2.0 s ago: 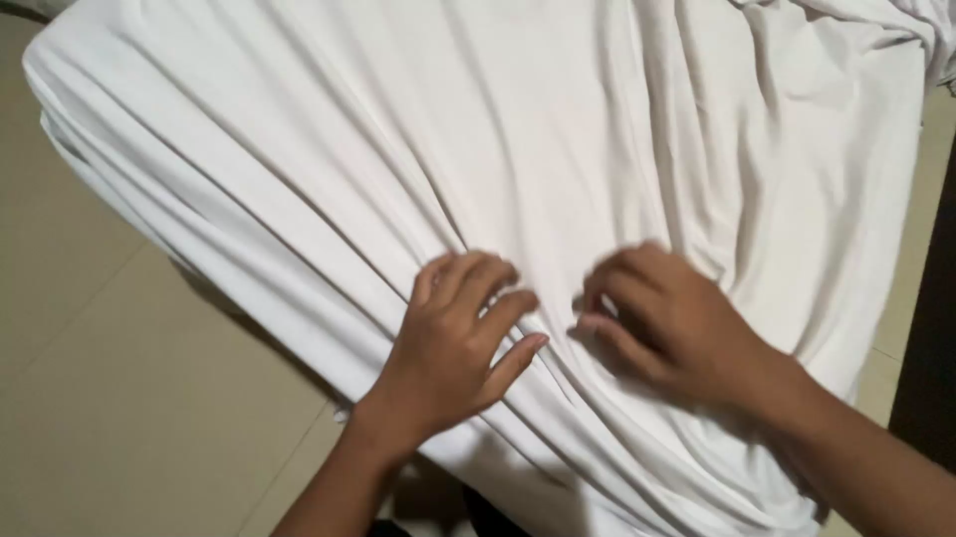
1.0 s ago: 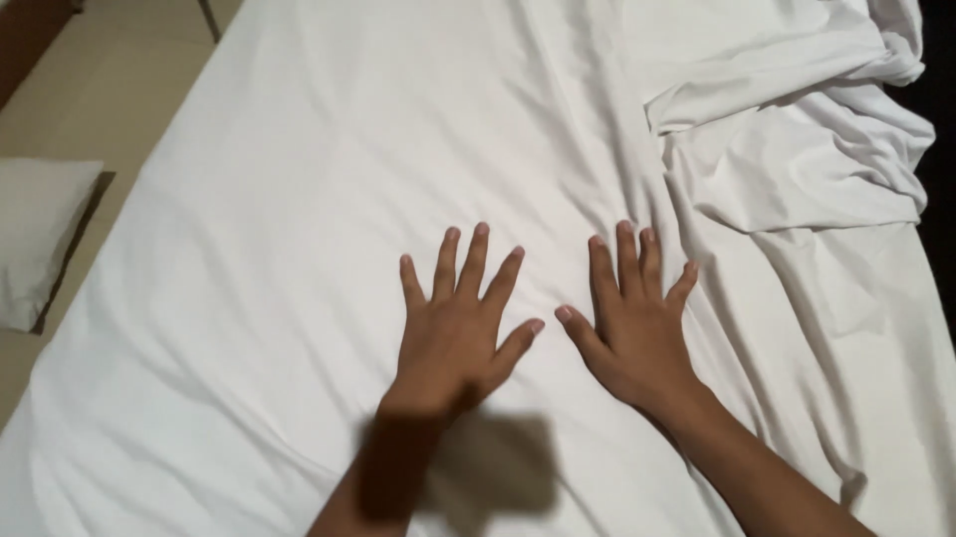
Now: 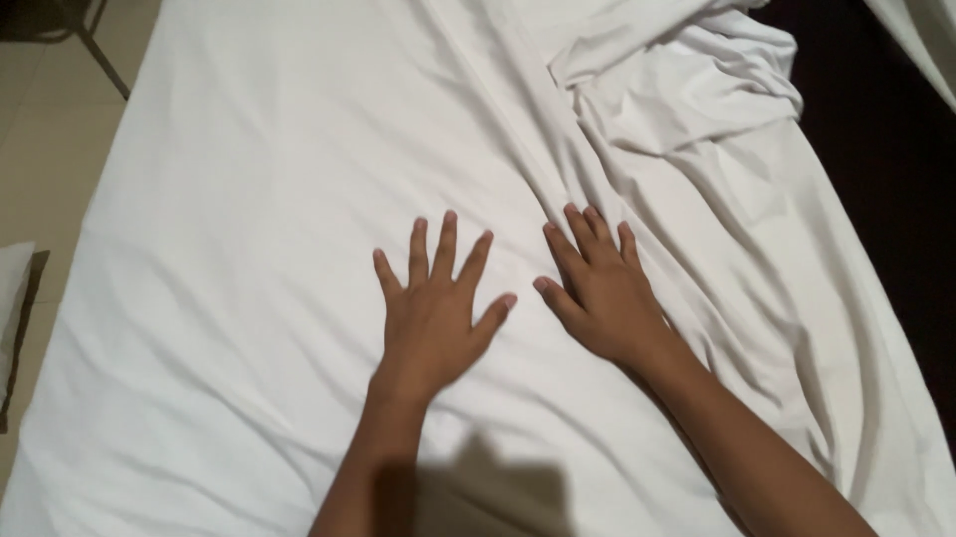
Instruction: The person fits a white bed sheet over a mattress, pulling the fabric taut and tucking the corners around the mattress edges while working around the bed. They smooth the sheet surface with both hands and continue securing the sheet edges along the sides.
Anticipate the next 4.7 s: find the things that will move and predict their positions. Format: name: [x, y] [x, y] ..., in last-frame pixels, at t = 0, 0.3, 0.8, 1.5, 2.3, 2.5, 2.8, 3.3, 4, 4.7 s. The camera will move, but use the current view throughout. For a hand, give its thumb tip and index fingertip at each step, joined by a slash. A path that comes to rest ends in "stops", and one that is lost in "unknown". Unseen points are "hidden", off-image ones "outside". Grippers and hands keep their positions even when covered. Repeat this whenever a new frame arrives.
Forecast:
white bed sheet: [471, 209] [489, 267] [450, 435] [449, 515] outside outside outside outside outside outside
left hand: [511, 297]/[485, 235] [517, 312]/[496, 248] outside/[485, 478] outside outside outside outside outside outside outside
right hand: [541, 283]/[553, 227] [556, 318]/[575, 268] [522, 528]/[549, 467] outside outside outside outside outside outside outside

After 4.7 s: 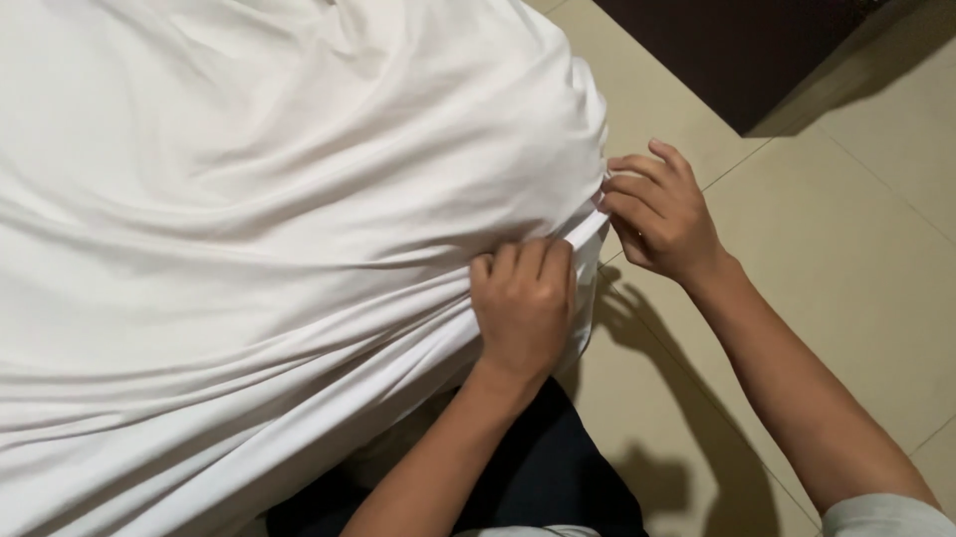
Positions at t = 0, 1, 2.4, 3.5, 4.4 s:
white bed sheet: [261, 209] [214, 237] [186, 263] [104, 311] [50, 372]
left hand: [566, 256]/[562, 249] [415, 289]/[406, 253] [197, 371]/[179, 369] [23, 449]/outside outside
right hand: [614, 203]/[609, 202] [482, 255]/[463, 204] [279, 332]/[267, 330] [90, 445]/[60, 428] [75, 515]/[39, 517]

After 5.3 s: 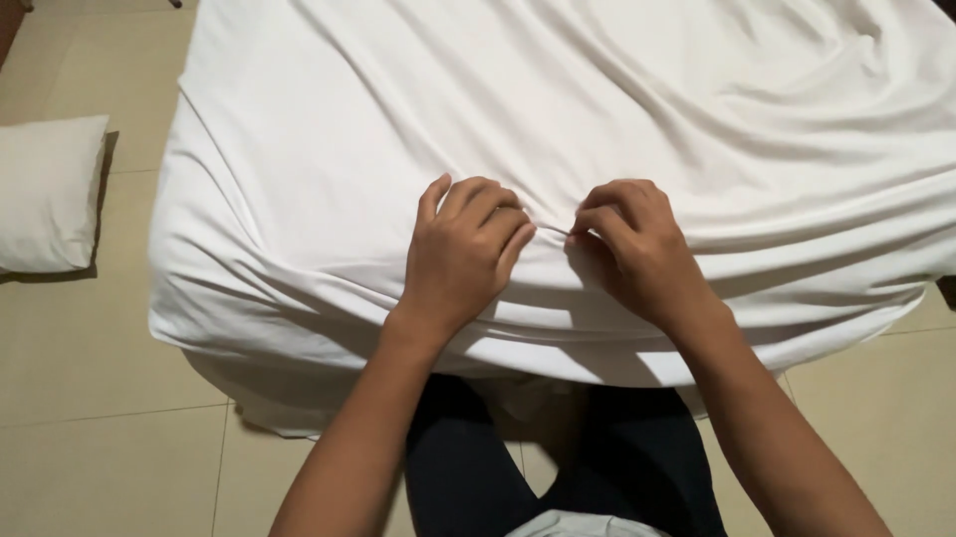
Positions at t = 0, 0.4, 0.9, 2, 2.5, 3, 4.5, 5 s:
white bed sheet: [545, 164] [559, 168] [544, 105] outside outside outside [364, 46] [362, 54]
left hand: [531, 230]/[521, 224] [514, 243]/[509, 236] [534, 90]/[513, 12] outside outside outside [282, 236]/[306, 162] [286, 220]/[307, 156]
right hand: [573, 238]/[582, 227] [555, 250]/[566, 243] [566, 85]/[605, 10] outside outside outside [319, 231]/[393, 176] [332, 232]/[404, 177]

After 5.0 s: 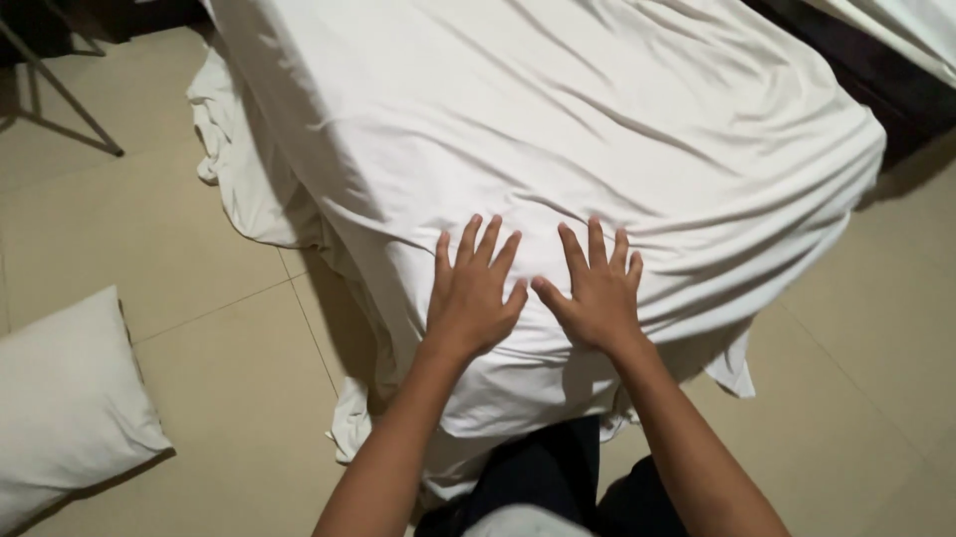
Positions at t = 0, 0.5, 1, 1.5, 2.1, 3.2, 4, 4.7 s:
white bed sheet: [538, 149] [553, 164] [544, 181] [543, 189] [544, 193] [544, 209] [528, 203] [524, 200]
left hand: [524, 284]/[515, 233] [530, 288]/[514, 234] [523, 293]/[508, 236] [515, 320]/[505, 263] [492, 369]/[494, 334] [478, 364]/[474, 349] [475, 359]/[487, 338] [467, 348]/[466, 337]
right hand: [533, 285]/[564, 226] [532, 290]/[562, 232] [530, 287]/[560, 231] [541, 291]/[559, 242] [535, 348]/[545, 337] [510, 367]/[526, 354] [535, 353]/[530, 330] [512, 341]/[520, 332]

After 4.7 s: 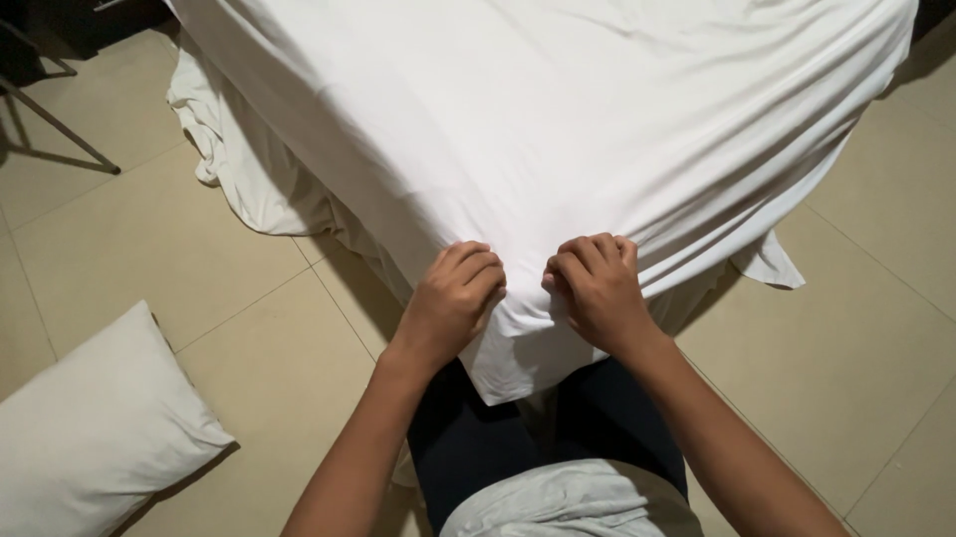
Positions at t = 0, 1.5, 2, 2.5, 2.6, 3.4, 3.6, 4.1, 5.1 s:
white bed sheet: [538, 127] [554, 132] [566, 134] [575, 135] [584, 132] [582, 121] [580, 126] [549, 122] [456, 51]
left hand: [504, 290]/[501, 279] [536, 313]/[539, 307] [548, 314]/[545, 296] [557, 319]/[545, 243] [555, 316]/[542, 226] [543, 326]/[512, 251] [544, 329]/[513, 253] [521, 310]/[501, 245] [448, 169]/[470, 101]
right hand: [547, 277]/[554, 267] [596, 284]/[599, 284] [633, 265]/[634, 253] [620, 270]/[630, 252] [606, 257]/[613, 220] [550, 274]/[559, 204] [549, 274]/[559, 206] [548, 272]/[560, 203] [485, 208]/[550, 155]

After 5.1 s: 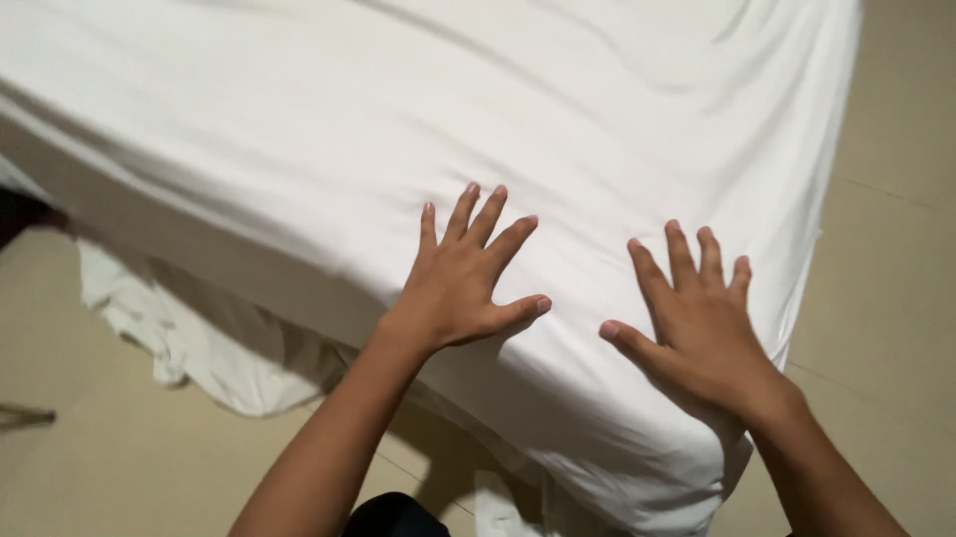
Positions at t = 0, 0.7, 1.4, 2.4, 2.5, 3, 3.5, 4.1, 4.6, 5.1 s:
white bed sheet: [493, 172] [396, 135] [421, 168] [424, 161] [413, 164] [367, 150] [303, 106] [293, 110] [273, 110] [274, 117]
left hand: [547, 307]/[527, 218] [520, 298]/[511, 210] [513, 293]/[504, 211] [499, 293]/[494, 218] [481, 291]/[484, 217] [367, 234]/[379, 164] [309, 203]/[319, 140] [303, 203]/[313, 143] [276, 220]/[282, 180] [273, 223]/[265, 217]
right hand: [601, 331]/[633, 241] [528, 297]/[592, 224] [523, 292]/[583, 226] [528, 294]/[582, 230] [528, 294]/[582, 229] [514, 266]/[588, 215] [328, 216]/[384, 158] [324, 215]/[378, 163] [327, 233]/[345, 188] [317, 252]/[320, 255]

